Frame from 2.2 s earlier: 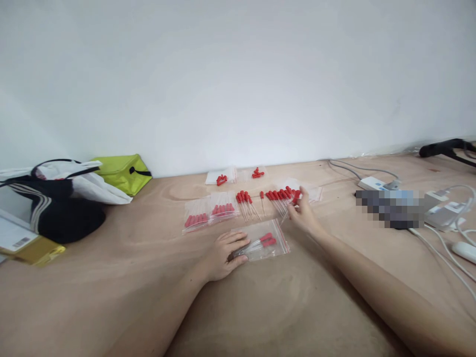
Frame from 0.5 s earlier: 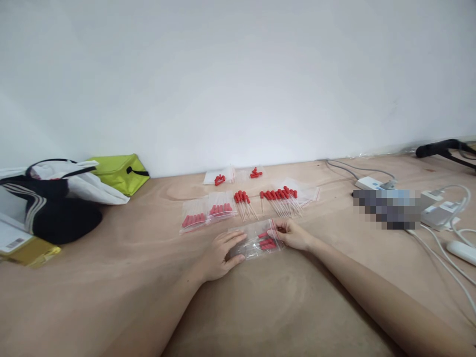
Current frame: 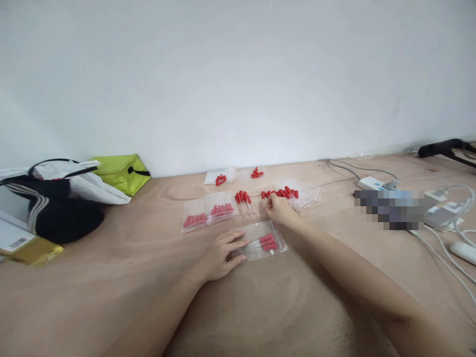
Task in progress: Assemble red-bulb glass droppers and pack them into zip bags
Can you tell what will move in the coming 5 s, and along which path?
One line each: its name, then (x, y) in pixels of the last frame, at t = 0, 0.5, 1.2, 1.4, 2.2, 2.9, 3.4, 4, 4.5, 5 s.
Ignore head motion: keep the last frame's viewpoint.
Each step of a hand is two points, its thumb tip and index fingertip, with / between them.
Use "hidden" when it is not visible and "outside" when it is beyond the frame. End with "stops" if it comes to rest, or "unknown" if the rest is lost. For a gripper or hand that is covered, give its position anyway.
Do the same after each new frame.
red-bulb glass dropper: (263, 201) (273, 194) (281, 219) (270, 229) hidden hidden hidden hidden hidden hidden
red-bulb glass dropper: hidden hidden hidden (251, 205) (252, 205) (270, 203) (293, 213) (268, 227) (259, 232) hidden
left hand: (244, 258)/(250, 242) (244, 259)/(250, 244) (244, 258)/(249, 234) (244, 258)/(248, 234) (244, 259)/(251, 243) (244, 258)/(251, 243) (244, 258)/(249, 239) (244, 258)/(249, 235) stops
right hand: (269, 207)/(268, 205) (270, 202)/(272, 183) (284, 216)/(288, 211) (274, 228)/(277, 225) (253, 206)/(255, 202) (273, 206)/(269, 198) (289, 212)/(300, 205) (273, 226)/(275, 222) (271, 220)/(275, 223) (270, 223)/(270, 229)

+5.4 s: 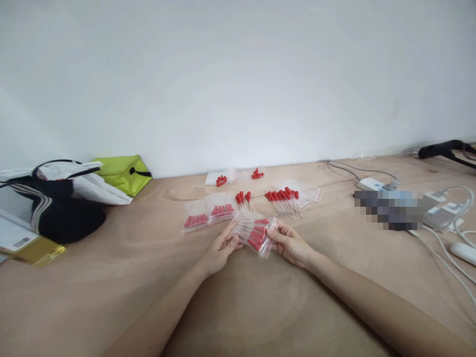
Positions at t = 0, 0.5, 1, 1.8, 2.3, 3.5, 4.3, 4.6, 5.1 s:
clear zip bag: (253, 232) (208, 217) (201, 212) stops
clear zip bag: hidden hidden hidden (278, 239) (260, 250) (259, 255) (262, 252) (260, 249) (259, 245)
red-bulb glass dropper: hidden hidden hidden hidden (251, 203) (253, 202) (286, 220) (271, 238) (268, 241)
left hand: (238, 236)/(240, 221) (211, 215)/(203, 205) (198, 210)/(193, 202) (239, 250)/(244, 239) (247, 258)/(255, 245) (249, 265)/(257, 250) (250, 264)/(257, 242) (250, 263)/(257, 240) (244, 253)/(249, 243)
right hand: (268, 231)/(264, 227) (285, 213)/(287, 216) unknown

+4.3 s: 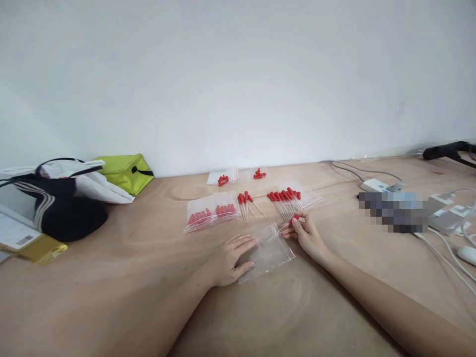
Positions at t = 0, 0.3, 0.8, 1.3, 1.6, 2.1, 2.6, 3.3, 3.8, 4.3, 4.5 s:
clear zip bag: (264, 253) (263, 250) (261, 246) stops
red-bulb glass dropper: (289, 221) (274, 238) (270, 242) (263, 248) stops
red-bulb glass dropper: (252, 203) (252, 203) (252, 203) (252, 203) (252, 203) (282, 202) (292, 219) (263, 239) stops
red-bulb glass dropper: hidden hidden hidden hidden hidden (247, 202) (247, 202) (247, 202) (246, 202) (251, 198) (277, 194)
left hand: (253, 265)/(260, 243) (252, 263)/(259, 241) (246, 254)/(252, 244) stops
right hand: (292, 219)/(294, 217) (282, 241)/(284, 235) (280, 245)/(281, 241) (277, 244)/(277, 245) (265, 210)/(266, 204) (279, 205)/(283, 187) (293, 215)/(295, 215) (277, 232)/(275, 236) (248, 197)/(251, 203) (253, 185)/(255, 193) (278, 185)/(277, 191)

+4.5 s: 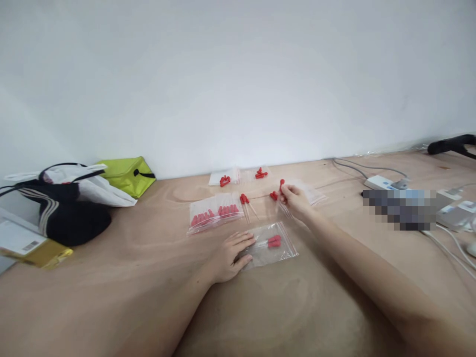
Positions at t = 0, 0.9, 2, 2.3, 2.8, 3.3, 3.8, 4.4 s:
red-bulb glass dropper: (280, 193) (273, 236) hidden hidden hidden hidden hidden hidden
red-bulb glass dropper: hidden (249, 204) (250, 204) (256, 203) (297, 210) (306, 214) (299, 220) (283, 230)
right hand: (280, 185)/(280, 191) (280, 235)/(280, 233) (250, 205)/(254, 201) (255, 204)/(258, 201) (292, 212)/(301, 193) (303, 212)/(314, 200) (301, 216)/(304, 213) (292, 224)/(295, 221)

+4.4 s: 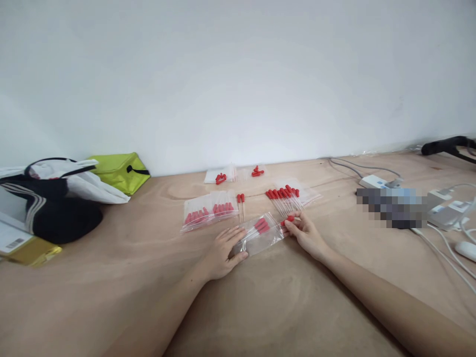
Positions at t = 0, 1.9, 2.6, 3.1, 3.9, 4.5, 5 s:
red-bulb glass dropper: (242, 204) hidden (289, 216) (285, 219) (259, 235) hidden hidden
red-bulb glass dropper: (239, 204) (239, 204) (239, 204) (239, 204) (239, 204) (238, 203) (266, 192)

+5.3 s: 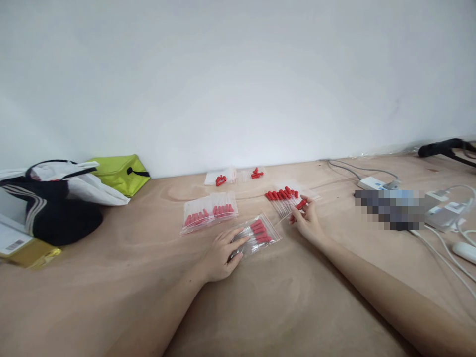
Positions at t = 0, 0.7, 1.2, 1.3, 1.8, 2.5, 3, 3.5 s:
clear zip bag: (254, 235) (253, 235) (253, 235) (254, 235) (253, 236) (261, 238) (268, 230) (258, 216)
red-bulb glass dropper: (295, 211) (287, 216) (274, 222) (269, 225) (256, 232) hidden hidden hidden
red-bulb glass dropper: hidden hidden hidden hidden hidden (302, 223) (301, 237) (304, 232)
right hand: (292, 207)/(299, 197) (284, 214)/(292, 208) (277, 219)/(276, 218) (272, 225)/(273, 221) (269, 235)/(272, 235) (281, 212)/(285, 216) (282, 220)/(286, 225) (283, 230)/(287, 237)

